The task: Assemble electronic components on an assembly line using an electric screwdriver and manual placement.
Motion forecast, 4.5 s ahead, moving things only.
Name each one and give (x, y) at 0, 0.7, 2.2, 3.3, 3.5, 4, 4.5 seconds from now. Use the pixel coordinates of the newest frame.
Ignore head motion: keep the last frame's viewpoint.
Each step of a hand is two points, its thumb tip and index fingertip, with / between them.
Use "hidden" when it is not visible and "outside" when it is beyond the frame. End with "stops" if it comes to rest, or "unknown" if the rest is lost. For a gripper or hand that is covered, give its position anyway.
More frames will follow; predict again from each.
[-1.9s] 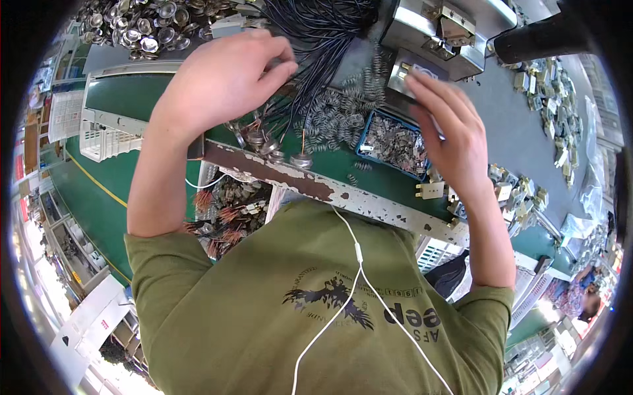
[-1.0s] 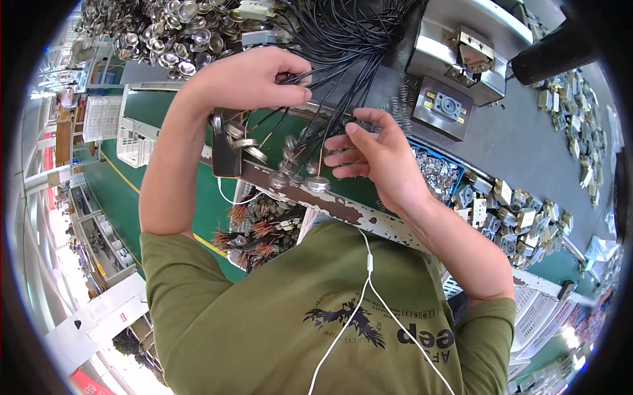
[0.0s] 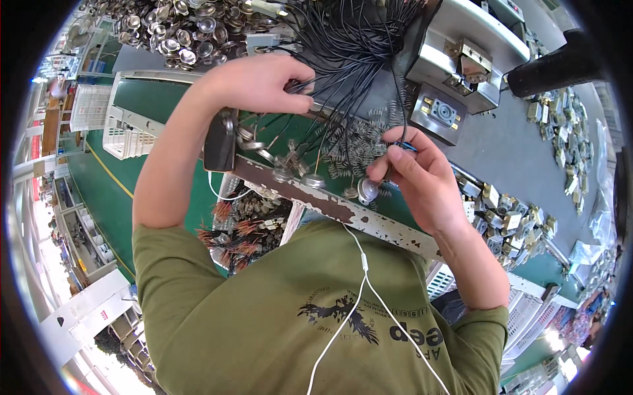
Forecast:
metal disc sensor with black lead: (381, 173) (445, 132) (464, 146) (458, 127) (454, 132) (445, 142) (441, 147)
bunch of black sensor leads: (336, 67) (360, 48) stops
left hand: (307, 105)/(285, 94) (430, 98)/(438, 87) (426, 132)/(427, 122) (436, 124)/(434, 113) (441, 146)/(434, 143) (419, 125)/(419, 120) (415, 144)/(417, 131)
right hand: (391, 150)/(377, 138) (454, 169)/(448, 140) (463, 170)/(472, 141) (478, 133)/(468, 111) (505, 144)/(491, 120) (458, 146)/(456, 118) (450, 156)/(445, 131)

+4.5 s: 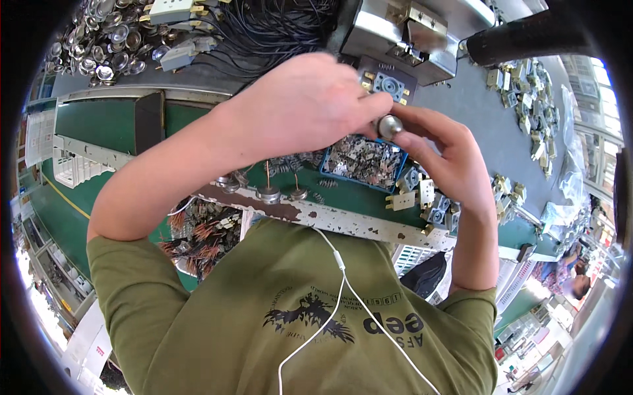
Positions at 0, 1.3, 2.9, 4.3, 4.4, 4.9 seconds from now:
black electric screwdriver: (524, 39) (524, 39) (540, 43) (521, 76) (522, 81) (493, 68)
metal disc sensor with black lead: (389, 126) (369, 144) (389, 90) stops
left hand: (358, 126)/(359, 112) (347, 149)/(371, 133) (374, 96)/(379, 80) (374, 96)/(384, 77) (374, 96)/(384, 77) (372, 95)/(389, 78)
right hand: (400, 136)/(393, 108) (409, 93)/(407, 80) unknown

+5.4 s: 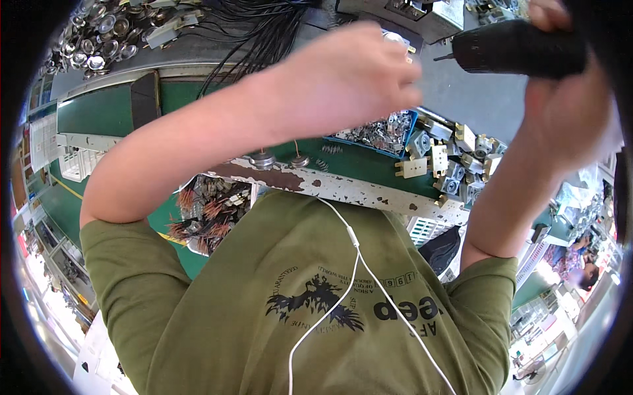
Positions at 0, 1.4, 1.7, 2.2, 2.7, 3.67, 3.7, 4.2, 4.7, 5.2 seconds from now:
black electric screwdriver: (524, 49) (530, 25) (509, 12) outside outside (545, 14) (544, 13) (521, 3) stops
thermostat housing with brass terminals: (398, 44) (395, 49) (389, 47) (391, 49) (392, 49) (403, 66) (393, 67) hidden hidden hidden
thermostat housing with brass terminals: hidden hidden hidden hidden hidden hidden hidden hidden (463, 137) (473, 101)
metal disc sensor with black lead: (394, 39) (390, 46) (387, 45) (388, 47) (389, 47) (394, 65) (384, 68) hidden hidden hidden
left hand: (383, 100)/(391, 92) (369, 56)/(363, 49) (361, 54)/(363, 47) (360, 53)/(362, 48) (362, 53)/(361, 44) (375, 73)/(385, 53) (371, 78)/(382, 58) outside outside (315, 25)/(317, 21)

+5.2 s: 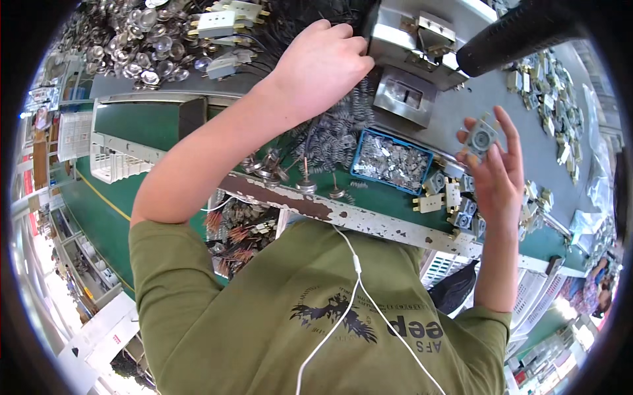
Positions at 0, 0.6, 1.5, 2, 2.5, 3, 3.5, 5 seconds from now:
thermostat housing with brass terminals: (481, 138) (457, 109) (409, 95) stops
metal disc sensor with black lead: hidden (304, 166) (304, 166) (426, 103) (414, 117) (433, 142) (438, 102) (406, 94)
bunch of black sensor leads: (297, 25) (305, 98) (306, 91) (306, 105) (308, 27) stops
left hand: (347, 72)/(349, 68) (350, 50)/(352, 38) (336, 51)/(341, 34) (346, 54)/(351, 37) (409, 93)/(410, 79) (409, 94)/(410, 83) (388, 114)/(395, 105) (394, 101)/(403, 87)
right hand: (490, 146)/(492, 105) (458, 124)/(468, 100) (398, 137)/(384, 113) (435, 130)/(423, 92) (429, 150)/(422, 120) (427, 169)/(449, 131) (443, 109)/(450, 86) unknown

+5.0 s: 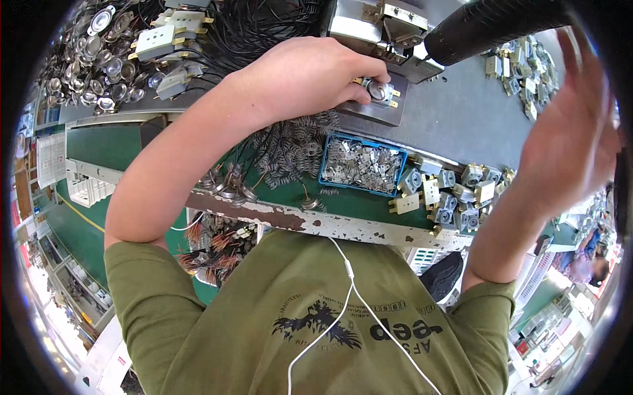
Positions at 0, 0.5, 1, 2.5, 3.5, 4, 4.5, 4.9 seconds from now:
black electric screwdriver: (494, 25) (532, 43) (525, 22) (507, 61) (485, 51) (509, 83) (530, 35) (533, 23)
left hand: (362, 100)/(372, 83) (361, 98)/(373, 80) (357, 96)/(377, 82) (371, 102)/(376, 81) (364, 101)/(373, 82) (369, 148)/(373, 146) (368, 168)/(363, 164) (373, 175)/(373, 171)

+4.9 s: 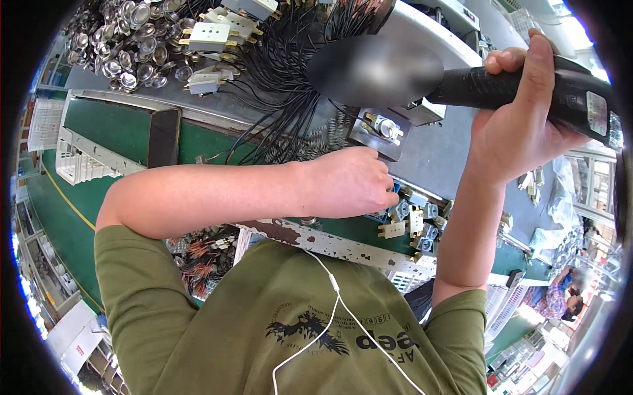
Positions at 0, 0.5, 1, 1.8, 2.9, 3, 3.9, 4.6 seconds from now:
black electric screwdriver: (524, 91) (511, 68) (506, 98) (487, 102) (456, 87) (456, 89) (524, 82) (524, 82)
thermostat housing with brass terminals: hidden hidden hidden hidden hidden hidden (416, 202) (432, 153)
left hand: (367, 202)/(368, 198) (371, 185)/(377, 181) (368, 135)/(374, 130) (358, 135)/(360, 133) (369, 134)/(369, 115) (369, 134)/(369, 115) (348, 83)/(359, 75) (310, 127)/(311, 119)
right hand: (537, 47)/(559, 57) (516, 14)/(516, 11) (516, 44)/(521, 35) (466, 9)/(492, 4) (414, 5)/(432, 4) (415, 8)/(433, 5) (423, 213)/(420, 191) (445, 160)/(435, 133)

